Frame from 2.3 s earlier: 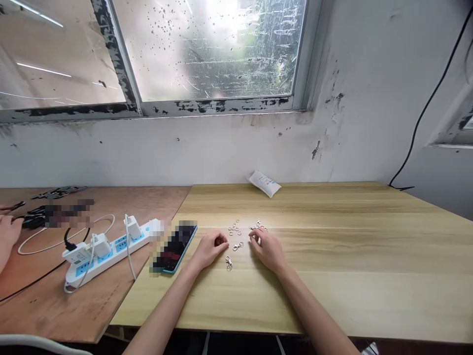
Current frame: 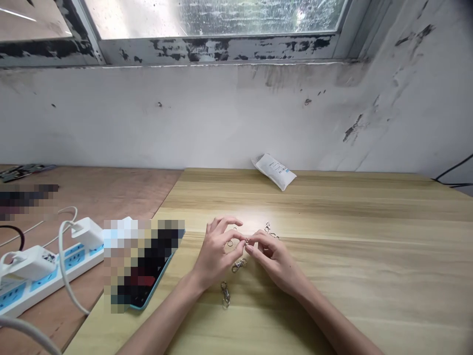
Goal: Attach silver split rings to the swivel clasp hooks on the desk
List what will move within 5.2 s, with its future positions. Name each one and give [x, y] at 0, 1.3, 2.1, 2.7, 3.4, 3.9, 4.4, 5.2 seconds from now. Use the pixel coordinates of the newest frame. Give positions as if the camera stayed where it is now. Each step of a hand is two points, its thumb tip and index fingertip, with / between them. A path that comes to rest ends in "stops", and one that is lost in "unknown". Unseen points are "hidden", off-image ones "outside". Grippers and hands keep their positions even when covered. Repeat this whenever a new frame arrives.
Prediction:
left hand: [241, 240]/[245, 244] [245, 252]/[247, 256] [244, 244]/[247, 247] [253, 256]/[252, 261] [244, 248]/[247, 250] [241, 243]/[243, 249] [239, 242]/[240, 249] [243, 245]/[245, 251]
right hand: [248, 247]/[243, 246] [258, 247]/[254, 246] [248, 250]/[242, 245] [251, 250]/[252, 257] [254, 250]/[257, 245] [245, 251]/[248, 267] [244, 255]/[246, 246] [251, 246]/[252, 267]

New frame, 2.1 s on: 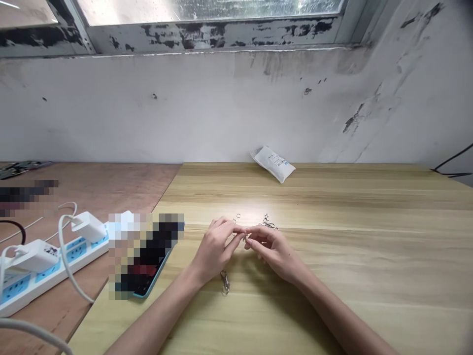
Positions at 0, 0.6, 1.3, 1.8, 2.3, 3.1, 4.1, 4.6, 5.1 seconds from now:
silver swivel clasp: [246, 236] [249, 242] [251, 239] [245, 237] [244, 233] [247, 238] [247, 234] [242, 241] [258, 235]
left hand: [242, 235]/[245, 238] [251, 246]/[251, 251] [242, 238]/[246, 241] [240, 234]/[241, 240] [238, 233]/[239, 240] [241, 236]/[243, 242] [238, 236]/[241, 241] [236, 236]/[236, 241] [232, 235]/[233, 239]
right hand: [246, 241]/[240, 236] [250, 241]/[250, 247] [252, 240]/[255, 236] [243, 241]/[247, 257] [243, 246]/[244, 237] [249, 236]/[250, 256] [257, 236]/[254, 242] [244, 248]/[246, 263] [259, 239]/[256, 237]

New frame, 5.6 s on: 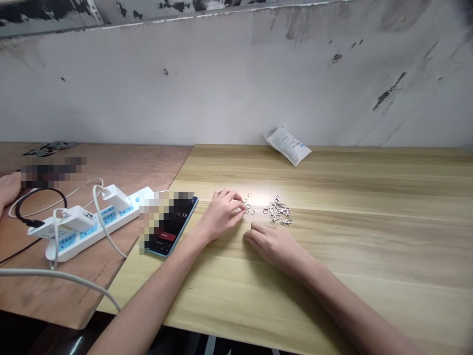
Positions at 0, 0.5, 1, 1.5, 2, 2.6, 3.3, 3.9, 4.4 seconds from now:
silver swivel clasp with ring: [247, 231] [257, 211] [257, 211] [260, 209] [265, 214] hidden hidden hidden hidden
pile of silver swivel clasps: [278, 210] [278, 210] [278, 210] [278, 210] [278, 210] [274, 208] [274, 220] [275, 225] [275, 229]
left hand: [243, 211]/[245, 213] [257, 213]/[257, 209] [252, 210]/[253, 212] [252, 209]/[253, 212] [241, 208]/[243, 210] [258, 210]/[260, 198] [252, 211]/[257, 212] [248, 202]/[248, 203] [253, 204]/[252, 205]
right hand: [252, 236]/[250, 243] [263, 208]/[258, 214] [259, 212]/[256, 212] [266, 214]/[257, 213] [269, 217]/[261, 220] [266, 211]/[264, 197] [268, 219]/[267, 222] [270, 219]/[268, 228] [259, 205]/[255, 209]

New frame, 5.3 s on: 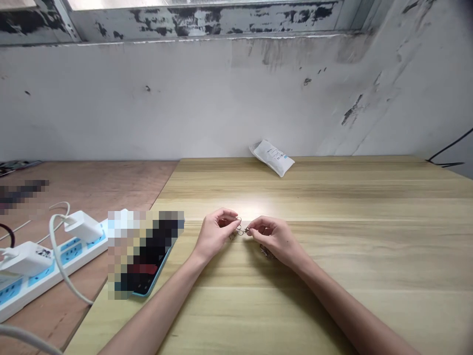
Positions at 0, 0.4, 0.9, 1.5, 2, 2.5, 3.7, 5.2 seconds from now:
silver swivel clasp: [247, 231] [249, 222] [250, 225] [246, 222] [249, 223] [249, 225] [258, 220] [258, 220]
left hand: [243, 222]/[239, 219] [246, 227]/[243, 227] [247, 227]/[246, 227] [245, 223]/[242, 220] [248, 225]/[245, 222] [241, 222]/[244, 224] [237, 227]/[238, 224] [238, 229]/[237, 230]
right hand: [249, 231]/[247, 233] [253, 220]/[252, 223] [251, 225]/[248, 223] [248, 226]/[241, 225] [246, 229]/[238, 228] [251, 222]/[246, 231] [261, 210]/[258, 213] [266, 218]/[265, 219]

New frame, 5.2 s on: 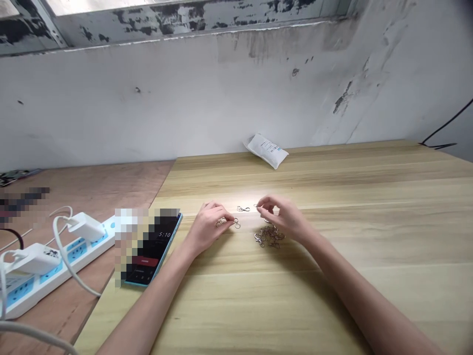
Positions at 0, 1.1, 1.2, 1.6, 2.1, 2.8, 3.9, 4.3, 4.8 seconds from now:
silver swivel clasp: [257, 206] [239, 220] [239, 219] [239, 220] [241, 229] [243, 215] stops
silver swivel clasp: hidden hidden hidden hidden hidden [259, 237] [242, 224] [242, 219] [241, 218]
left hand: [233, 221]/[233, 223] [239, 221]/[237, 222] [239, 221]/[237, 221] [238, 218]/[232, 215] [239, 224]/[239, 233] [237, 225]/[241, 221] [238, 220]/[242, 219] [237, 218]/[238, 218] [238, 220]/[235, 223]
right hand: [259, 209]/[258, 210] [237, 224]/[233, 220] [238, 221]/[233, 222] [237, 221]/[232, 225] [244, 231]/[249, 243] [263, 238]/[263, 234] [248, 226]/[247, 229] [247, 221]/[248, 224] [246, 220]/[246, 225]

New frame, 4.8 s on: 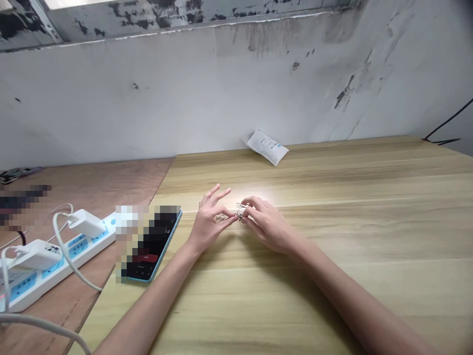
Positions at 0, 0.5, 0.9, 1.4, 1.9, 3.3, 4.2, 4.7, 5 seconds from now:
silver swivel clasp: [240, 215] [241, 216] [239, 215] [236, 210] [236, 213] hidden [257, 193] stops
silver swivel clasp: hidden hidden hidden hidden hidden hidden [267, 216] [255, 211] [249, 215]
silver split ring: [237, 216] [239, 216] [237, 215] [233, 210] [235, 213] hidden [253, 192] stops
left hand: [237, 217]/[235, 220] [238, 217]/[238, 219] [238, 215]/[237, 219] [235, 212]/[231, 208] [235, 214]/[234, 214] [238, 217]/[239, 207] [235, 217]/[237, 218] stops
right hand: [245, 217]/[245, 221] [241, 224]/[242, 215] [236, 218]/[239, 213] [238, 214]/[233, 213] [238, 216]/[235, 217] [269, 201]/[273, 211] [271, 215]/[271, 223] [257, 212]/[256, 213] [248, 213]/[250, 216]

